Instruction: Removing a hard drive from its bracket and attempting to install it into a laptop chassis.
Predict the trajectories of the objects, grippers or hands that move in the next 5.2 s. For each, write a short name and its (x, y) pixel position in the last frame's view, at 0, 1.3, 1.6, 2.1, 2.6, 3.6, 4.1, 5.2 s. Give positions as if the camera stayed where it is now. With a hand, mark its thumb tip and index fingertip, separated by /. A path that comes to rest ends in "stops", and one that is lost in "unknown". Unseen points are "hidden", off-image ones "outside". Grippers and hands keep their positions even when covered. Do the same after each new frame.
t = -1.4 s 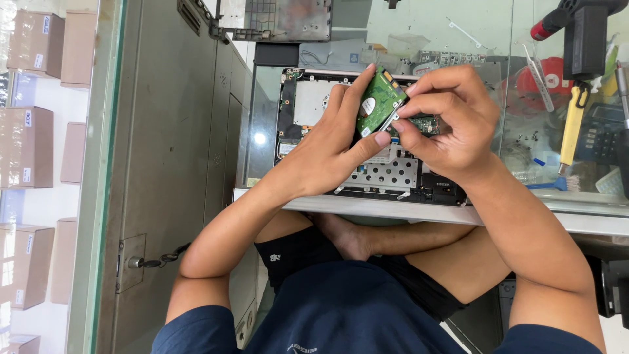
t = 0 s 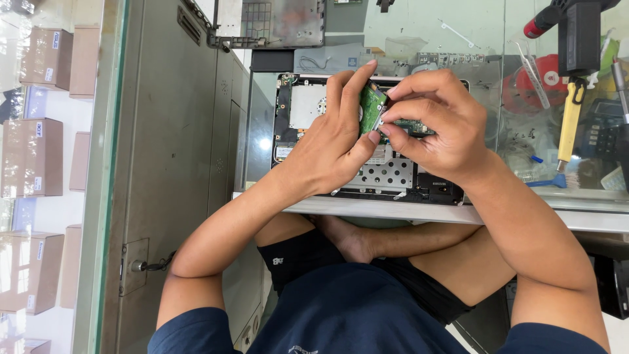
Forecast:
hard drive with green circuit board and metal bracket: (371, 110) (379, 50) (386, 62) (389, 66) (392, 70) (397, 83) (397, 86) (397, 99)
left hand: (376, 134)/(369, 64) (384, 68)/(388, 15) (386, 86)/(394, 23) (391, 88)/(395, 25) (395, 92)/(398, 28) (401, 108)/(398, 41) (401, 111)/(396, 44) (400, 122)/(394, 55)
right hand: (381, 123)/(388, 116) (502, 50)/(501, 44) (502, 47)/(503, 47) (494, 50)/(492, 48) (461, 52)/(470, 37) (414, 89)/(423, 84) (417, 98)/(429, 86) (429, 111)/(430, 88)

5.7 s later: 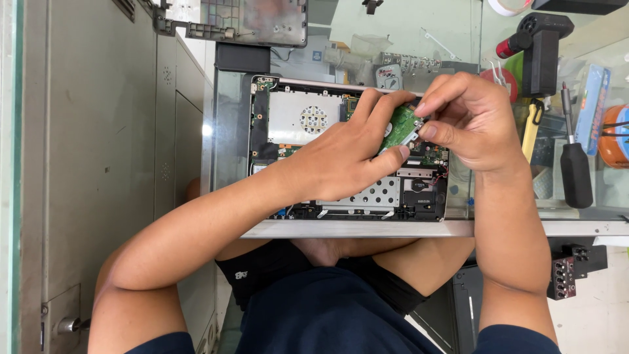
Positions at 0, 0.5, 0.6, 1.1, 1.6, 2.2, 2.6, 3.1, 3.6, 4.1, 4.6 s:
hard drive with green circuit board and metal bracket: (401, 129) (386, 137) (383, 129) (387, 116) (393, 124) (396, 126) (394, 126) (393, 129) (389, 127) (385, 114) (388, 114)
black-handled screwdriver: (573, 151) (573, 151) (573, 151) (591, 167) (557, 244) (505, 224) (499, 218) (505, 217) (499, 210) (488, 195) (489, 194)
left hand: (401, 151)/(407, 96) (393, 135)/(410, 105) (389, 130)/(406, 100) (383, 135)/(397, 93) (390, 142)/(399, 96) (393, 141)/(400, 94) (393, 142)/(398, 95) (396, 150)/(397, 92) (392, 147)/(387, 81) (389, 139)/(389, 61) (389, 140)/(394, 65)
right hand: (422, 135)/(430, 113) (562, 86)/(588, 51) outside (591, 208)/(617, 196) (628, 345)/outside (540, 299)/(588, 273) (532, 292)/(582, 264) (554, 288)/(592, 260) (533, 270)/(594, 255) (483, 217)/(523, 197) (490, 212)/(519, 195)

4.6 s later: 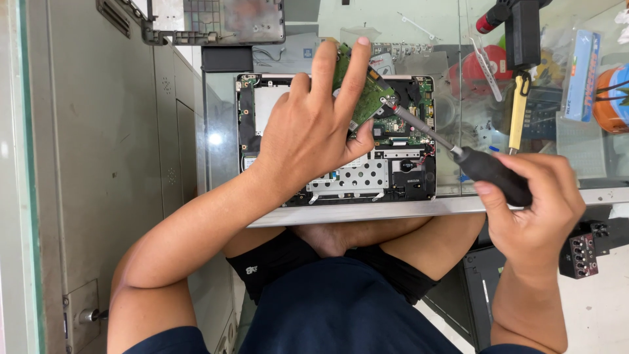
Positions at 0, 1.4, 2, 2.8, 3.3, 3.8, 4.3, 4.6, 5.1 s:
hard drive with green circuit board and metal bracket: (362, 90) (367, 94) (371, 93) (368, 91) (328, 59) (341, 73) (315, 52) (304, 42) (305, 40)
black-handled screwdriver: (469, 160) (465, 161) (466, 168) (460, 170) (570, 133) stops
left hand: (367, 117)/(359, 40) (369, 121)/(368, 42) (371, 122)/(371, 43) (367, 119)/(371, 40) (333, 65)/(328, 1) (352, 87)/(328, 4) (312, 40)/(307, 10) (297, 29)/(295, 2) (318, 45)/outside
right hand: (475, 180)/(500, 159) (477, 182)/(483, 155) (488, 181)/(484, 156) (474, 192)/(468, 158) (563, 152)/(587, 136) (407, 161)/(420, 149) (509, 85)/(515, 73) (476, 59)/(474, 49) (412, 42)/(413, 40)

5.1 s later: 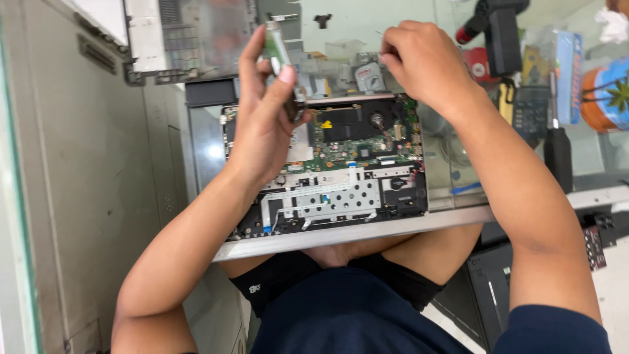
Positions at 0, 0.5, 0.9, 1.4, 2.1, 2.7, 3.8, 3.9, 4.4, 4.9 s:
hard drive with green circuit board and metal bracket: (281, 71) (297, 67) (305, 71) (321, 81) (328, 90) (335, 98) (320, 111) (325, 116) (330, 125) (338, 129)
black-handled screwdriver: (556, 137) (556, 137) (556, 137) (556, 137) (556, 137) (556, 137) (547, 220) (497, 240) (470, 236) (467, 245)
left hand: (293, 77)/(264, 27) (305, 99)/(270, 22) (326, 123)/(273, 18) (351, 130)/(283, 24) (354, 142)/(299, 27) (344, 152)/(330, 39) (342, 169)/(298, 43) (347, 174)/(303, 46) (352, 180)/(310, 54) (357, 176)/(319, 64)
right hand: (392, 57)/(393, 55) (386, 61)/(390, 55) (371, 77)/(372, 66) (359, 137)/(368, 127) (368, 147)/(379, 122) (354, 157)/(374, 121) (553, 276)/(570, 235) (524, 277)/(552, 240) (495, 270)/(527, 238) (516, 290)/(501, 287)

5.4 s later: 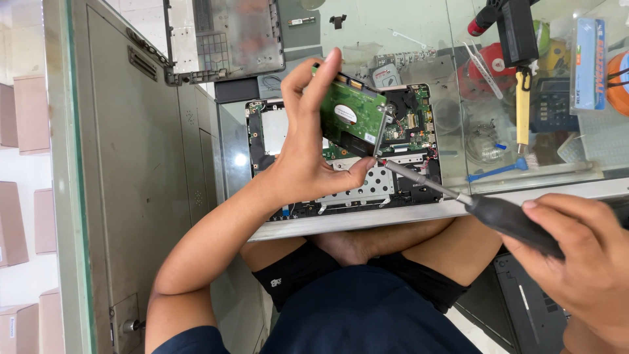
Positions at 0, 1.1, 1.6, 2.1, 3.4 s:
hard drive with green circuit board and metal bracket: (350, 112) (366, 116) (374, 121) stops
black-handled screwdriver: (483, 207) (469, 200) (469, 207) (473, 197) (467, 201)
left hand: (369, 156)/(332, 61) (365, 155)/(359, 70) (366, 158)/(365, 76) (364, 161)/(362, 70) (356, 161)/(368, 73)
right hand: (512, 223)/(537, 201) (496, 234)/(494, 195) (502, 206)/(472, 197) (492, 213)/(489, 180) (498, 206)/(477, 195)

